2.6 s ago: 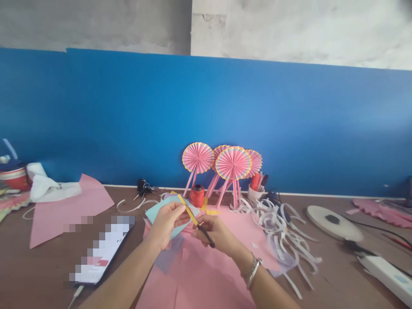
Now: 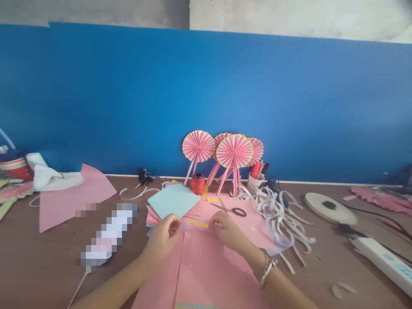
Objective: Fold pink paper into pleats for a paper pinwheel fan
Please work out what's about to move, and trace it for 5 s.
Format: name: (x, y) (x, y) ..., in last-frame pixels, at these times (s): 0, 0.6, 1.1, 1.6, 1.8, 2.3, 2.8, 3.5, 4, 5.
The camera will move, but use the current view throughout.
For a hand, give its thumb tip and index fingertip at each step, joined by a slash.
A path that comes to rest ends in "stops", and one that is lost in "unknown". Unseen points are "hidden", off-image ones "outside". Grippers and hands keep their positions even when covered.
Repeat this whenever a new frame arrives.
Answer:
left hand: (183, 226)/(182, 229) (182, 247)/(186, 255) (182, 247)/(186, 254) (178, 250)/(186, 253) (174, 251)/(186, 251) (172, 251)/(185, 251) (171, 252)/(185, 251) (170, 252)/(183, 253) (179, 245)/(185, 249) (168, 221)/(175, 227)
right hand: (215, 226)/(211, 230) (208, 232)/(209, 237) (209, 233)/(211, 237) (210, 232)/(213, 236) (213, 232)/(216, 235) (220, 234)/(221, 236) (221, 235)/(220, 236) (223, 237)/(220, 232) (224, 218)/(216, 212) (195, 184)/(203, 174)

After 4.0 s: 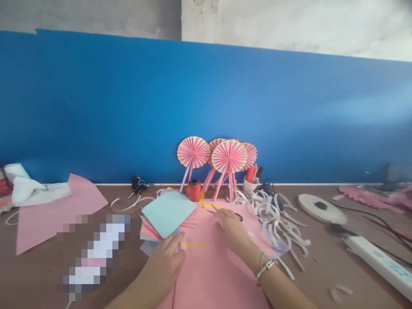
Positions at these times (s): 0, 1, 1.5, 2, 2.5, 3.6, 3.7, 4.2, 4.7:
yellow paper square: (205, 204) (205, 204) (205, 204) (205, 204) (194, 196) (194, 196) (194, 195) (183, 213) (171, 225)
red ribbon spool: (194, 191) (194, 190) (180, 196) stops
left hand: (176, 257)/(182, 262) (164, 233)/(171, 238) (164, 232)/(170, 238) (164, 232)/(168, 239) (162, 230)/(168, 236) (168, 232)/(173, 233) (167, 232)/(173, 233) (172, 232)/(164, 208) (166, 227)/(163, 216)
right hand: (221, 225)/(213, 219) (191, 190)/(199, 180) (178, 198)/(183, 186) (199, 197)/(199, 199) (200, 202)/(201, 204) (198, 201)/(199, 201) (199, 196)/(199, 196) (196, 208)/(191, 208) (175, 192)/(187, 180)

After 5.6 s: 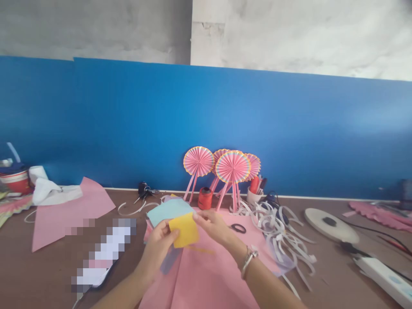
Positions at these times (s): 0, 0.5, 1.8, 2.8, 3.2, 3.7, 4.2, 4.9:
black-handled scissors: (232, 227) (232, 227) (230, 230) (225, 236) (220, 239) stops
yellow paper square: (184, 230) (198, 220) (201, 227) (194, 217) (196, 218) stops
left hand: (180, 228)/(180, 225) (198, 223)/(196, 219) (198, 228)/(191, 216) (190, 217)/(188, 219) (192, 219)/(189, 220) stops
right hand: (195, 216)/(195, 221) (238, 223)/(231, 221) (241, 231)/(235, 222) (219, 245)/(218, 239) (214, 249)/(213, 244) stops

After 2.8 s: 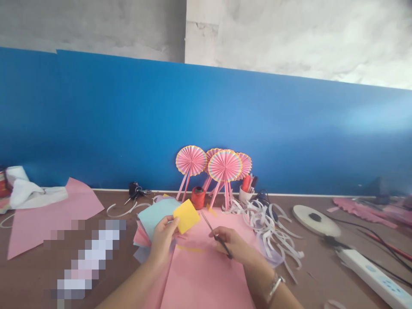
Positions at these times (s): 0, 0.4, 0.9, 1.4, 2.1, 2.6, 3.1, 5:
black-handled scissors: (215, 234) (211, 237) (211, 237) (211, 236) (212, 236) (212, 236) (212, 235) (233, 226)
yellow paper square: (187, 216) (188, 217) (189, 219) (189, 219) (189, 219) (190, 220) (192, 223) (175, 223)
left hand: (181, 217)/(180, 219) (184, 218)/(181, 220) (185, 219)/(182, 221) (185, 219)/(182, 222) (185, 220)/(182, 222) (186, 220)/(183, 221) (189, 222)/(185, 222) (188, 244)/(200, 235)
right hand: (211, 244)/(210, 238) (205, 248)/(205, 242) (206, 247)/(205, 241) (207, 246)/(205, 242) (209, 247)/(206, 243) (208, 249)/(207, 243) (209, 247)/(207, 242) (233, 230)/(233, 226)

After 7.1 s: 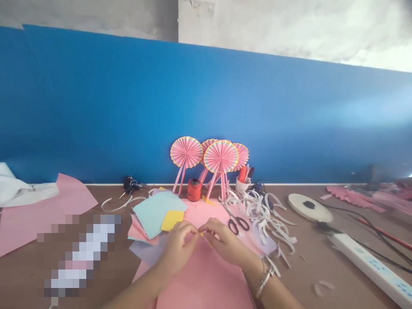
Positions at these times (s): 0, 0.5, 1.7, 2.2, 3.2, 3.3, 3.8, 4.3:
short yellow paper strip: (201, 234) (202, 241) (204, 247) (204, 247) (206, 247) (207, 247) (209, 248) (210, 249)
left hand: (196, 234)/(198, 240) (193, 240)/(196, 247) (192, 248)/(196, 254) (193, 248)/(196, 257) (189, 254)/(196, 259) stops
right hand: (206, 233)/(199, 235) (212, 241)/(211, 244) (213, 243)/(211, 249) (213, 244)/(212, 249) (214, 245)/(217, 247) (214, 246)/(217, 248) (223, 249)/(222, 251) (226, 250)/(222, 251)

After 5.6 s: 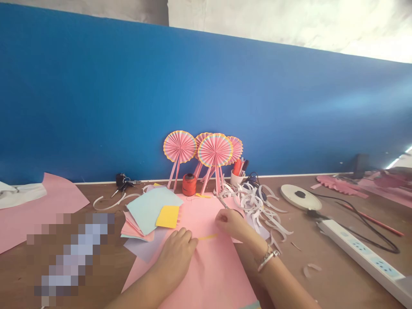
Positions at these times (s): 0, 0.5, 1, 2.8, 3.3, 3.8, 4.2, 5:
black-handled scissors: (227, 209) (227, 209) (227, 209) (226, 209) (225, 212) (226, 213) (227, 212) (203, 220)
short yellow paper strip: (207, 238) (205, 236) (203, 235) (196, 238) stops
yellow paper square: (168, 216) (168, 216) (168, 216) (193, 239) (182, 230) (180, 216) (178, 213) (176, 209)
large pink paper sheet: (203, 275) (201, 272) (198, 271) (192, 270) stops
left hand: (185, 248)/(194, 251) (181, 245)/(190, 247) (181, 231)/(187, 239) (190, 232)/(193, 231) (175, 223)/(180, 222) (180, 212)/(179, 211) (179, 209)/(178, 207) (179, 212)/(171, 192)
right hand: (222, 225)/(219, 226) (226, 240)/(217, 234) (220, 239)/(212, 233) (232, 216)/(231, 215) (231, 218)/(231, 211) (233, 220)/(232, 219) (233, 219)/(232, 212) (203, 231)/(198, 222)

